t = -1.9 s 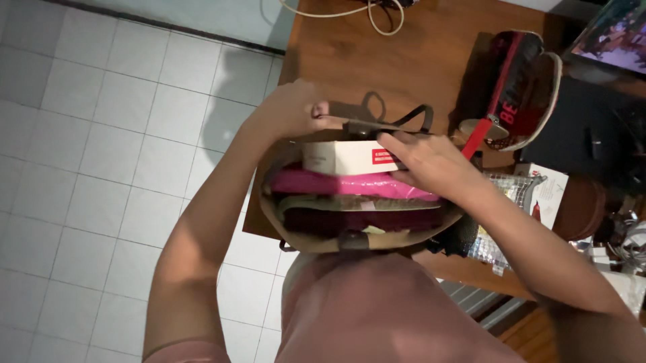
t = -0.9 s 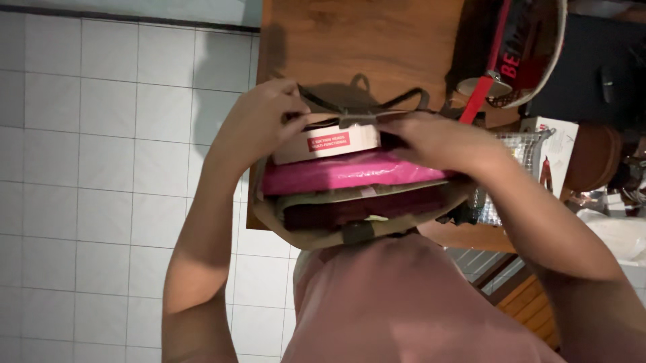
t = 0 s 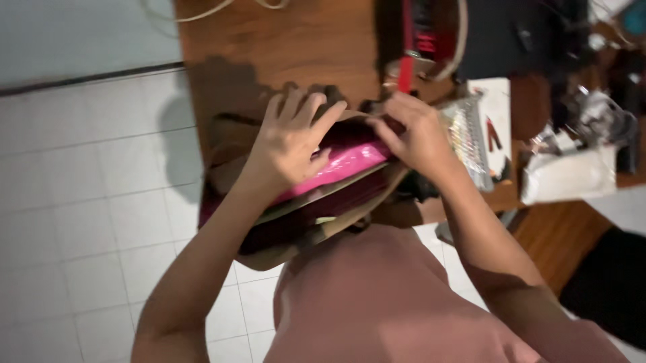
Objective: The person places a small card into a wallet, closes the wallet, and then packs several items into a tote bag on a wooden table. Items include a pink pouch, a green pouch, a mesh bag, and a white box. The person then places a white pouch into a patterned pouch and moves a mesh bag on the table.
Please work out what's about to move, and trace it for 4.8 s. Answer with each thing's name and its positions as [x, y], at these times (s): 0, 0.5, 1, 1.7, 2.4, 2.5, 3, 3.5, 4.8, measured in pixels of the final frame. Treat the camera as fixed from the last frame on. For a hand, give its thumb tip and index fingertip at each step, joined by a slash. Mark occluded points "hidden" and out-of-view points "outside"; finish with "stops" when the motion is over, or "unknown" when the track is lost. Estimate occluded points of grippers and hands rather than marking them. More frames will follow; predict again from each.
olive-brown tote bag: [308, 190] [301, 195] [299, 199] [306, 195] [306, 203] [306, 200] [318, 192] [320, 196] [319, 200]
cream box with red label: [264, 165] [236, 178] hidden hidden hidden [321, 159] [340, 156] [332, 157] [294, 164]
white SONAR box: [490, 129] [490, 129] [490, 129] [490, 129] [490, 129] [490, 129] [479, 140] [497, 136] [426, 186]
brown leather case: [530, 109] [530, 109] [530, 109] [530, 109] [524, 116] stops
left hand: [323, 153]/[330, 113] [344, 152]/[340, 147] [342, 156]/[338, 159] [330, 136]/[327, 137] [325, 162]/[333, 137] [321, 156]/[334, 134] [341, 149]/[353, 133] [328, 143]/[350, 124] [340, 107]/[343, 97]
right hand: [380, 125]/[388, 116] [481, 159]/[501, 154] [361, 133]/[365, 116] [372, 118]/[371, 106] [487, 115]/[490, 106] [499, 147]/[513, 139] [469, 183]/[485, 183] [485, 181]/[495, 174] [494, 227]/[459, 186]

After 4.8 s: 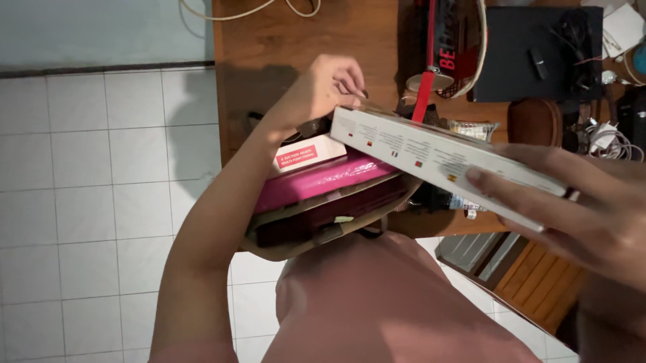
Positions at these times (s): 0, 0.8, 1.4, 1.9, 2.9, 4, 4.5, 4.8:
olive-brown tote bag: [328, 192] [313, 188] [315, 186] [315, 186] [306, 201] [311, 182] [307, 186] [314, 181]
cream box with red label: [306, 154] [303, 153] [303, 154] [305, 153] hidden [300, 160] [305, 155] [285, 158]
white SONAR box: [444, 163] [402, 156] [402, 143] [398, 139] [355, 165] [371, 152] [364, 151] [364, 149]
left hand: [356, 102]/[359, 93] [359, 91]/[361, 87] [372, 104]/[377, 102] [373, 109]/[378, 106] [307, 170]/[316, 141] [362, 116]/[362, 117] [360, 116]/[365, 117] [295, 127]/[291, 85]
right hand: [500, 225]/[469, 181] [395, 195]/[390, 182] [372, 172]/[351, 158] [361, 153]/[345, 133] [395, 171]/[365, 143] [343, 191]/[331, 145] [322, 200]/[325, 144] [410, 149]/[421, 116]

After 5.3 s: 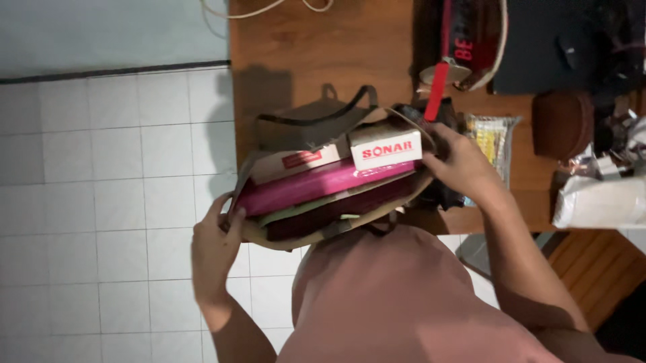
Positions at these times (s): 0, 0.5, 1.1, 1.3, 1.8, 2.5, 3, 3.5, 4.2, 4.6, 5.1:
olive-brown tote bag: [331, 184] [312, 122] [332, 80] [330, 75] [337, 85] [330, 72] [328, 63] [332, 63] [332, 70] [343, 102] [302, 26]
cream box with red label: [297, 162] [281, 100] [298, 60] [300, 64] [302, 76] [295, 49] [291, 42] [297, 41] [294, 54] [299, 87] outside
white SONAR box: [386, 147] [376, 60] [397, 29] [398, 42] [397, 58] [396, 13] [395, 8] [399, 14] [388, 23] [393, 72] outside
left hand: [243, 209]/[231, 193] [184, 121]/[189, 111] [220, 90]/[211, 74] [221, 116]/[205, 104] [299, 146]/[258, 125] [289, 115]/[238, 98] [251, 90]/[248, 80] [251, 88]/[252, 75] [233, 91]/[223, 91] [238, 125]/[233, 125] outside
right hand: [429, 154]/[428, 132] [441, 52]/[428, 49] [453, 27]/[449, 23] [456, 32]/[458, 18] [451, 82]/[457, 57] [359, 85]/[354, 65] [367, 77]/[366, 64] [375, 88]/[377, 73] [442, 59]/[431, 49] [453, 88]/[437, 85] outside

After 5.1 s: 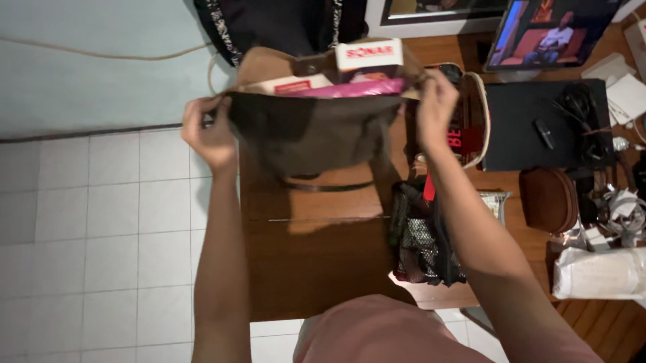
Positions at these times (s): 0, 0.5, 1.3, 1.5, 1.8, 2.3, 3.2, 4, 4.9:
olive-brown tote bag: [321, 113] [300, 97] [281, 118] stops
cream box with red label: [290, 87] [283, 83] [275, 83] [275, 83] [275, 83] hidden hidden hidden hidden
white SONAR box: [369, 58] [358, 58] [344, 71] hidden hidden hidden hidden hidden hidden
black mesh bag: [424, 237] [424, 237] [424, 237] [424, 237] [433, 219] [426, 217] [421, 222] stops
clear grid zip pouch: [493, 209] [493, 209] [493, 209] [482, 227] [492, 227] [488, 221] stops
white paper pouch: [601, 274] [601, 274] [601, 274] [601, 274] [601, 274] [601, 274] [612, 275] outside outside
left hand: [228, 101]/[219, 104] [248, 150]/[232, 144] [351, 197]/[334, 171] [407, 231]/[394, 210] [445, 252]/[428, 234] [429, 250]/[420, 245] [486, 274]/[492, 240] [579, 299]/[570, 237] [588, 281]/[576, 237]
right hand: [427, 78]/[413, 85] [411, 90]/[410, 75] [501, 244]/[503, 235] [479, 239]/[485, 234] [474, 238]/[471, 229] [474, 237]/[471, 230] [618, 283]/[627, 280] [626, 291]/[629, 282] outside

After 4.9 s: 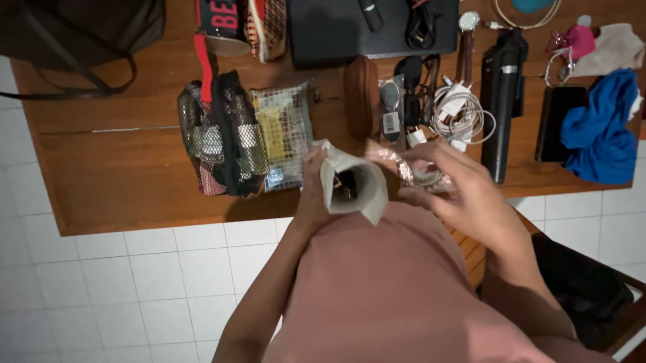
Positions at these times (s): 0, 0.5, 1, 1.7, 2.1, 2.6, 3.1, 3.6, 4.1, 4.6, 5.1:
white paper pouch: [351, 184] [360, 176] [376, 175] [366, 135] [380, 142] [377, 151] [376, 150] [370, 160] [374, 198] [382, 206] [383, 202]
small clear plastic packet: [419, 173] [413, 187] stops
left hand: [358, 200]/[324, 151] [351, 201]/[305, 143] [311, 155]/[320, 152] [296, 143]/[308, 139] [317, 144]/[318, 140] [377, 143]/[369, 133] [373, 139]/[370, 131] [368, 141]/[373, 126] [349, 153]/[359, 151] [369, 160]/[346, 162] [371, 161]/[361, 136]
right hand: [406, 199]/[403, 157] [392, 168]/[376, 156] [423, 152]/[408, 153] [394, 138]/[396, 126] [413, 130]/[407, 128] [401, 137]/[399, 134] [396, 143]/[394, 130] [397, 136]/[393, 132] [409, 145]/[399, 140] [441, 142]/[428, 156] [408, 144]/[397, 145]

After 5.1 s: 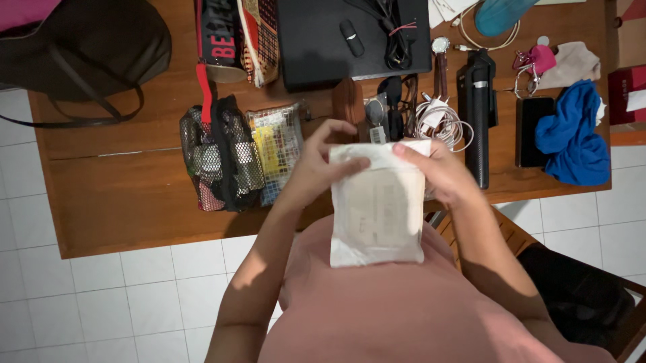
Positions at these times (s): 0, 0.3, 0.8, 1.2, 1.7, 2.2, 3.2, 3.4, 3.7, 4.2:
white paper pouch: [378, 204] [372, 156] [364, 152] [361, 163] [355, 169] [354, 170] [410, 144] [421, 141] [428, 147] [442, 163]
patterned pouch: [259, 42] [259, 42] [259, 42] [259, 42] [259, 42] [259, 42] [259, 42] [248, 23] [241, 26] [255, 118]
left hand: [363, 162]/[354, 141] [348, 137]/[352, 137] [334, 129]/[335, 125] [328, 139]/[329, 138] [324, 135]/[324, 137] [352, 154]/[351, 147] [264, 56]/[232, 49] [253, 43]/[237, 32] [233, 44]/[228, 29] [238, 172]/[248, 156]
right hand: [398, 148]/[389, 150] [401, 138]/[391, 132] [390, 142]/[390, 130] [389, 152]/[387, 140] [381, 153]/[380, 145] [378, 145]/[374, 134] [437, 119]/[427, 121] [451, 117]/[445, 112] [458, 122]/[453, 120] [448, 151]/[443, 138]

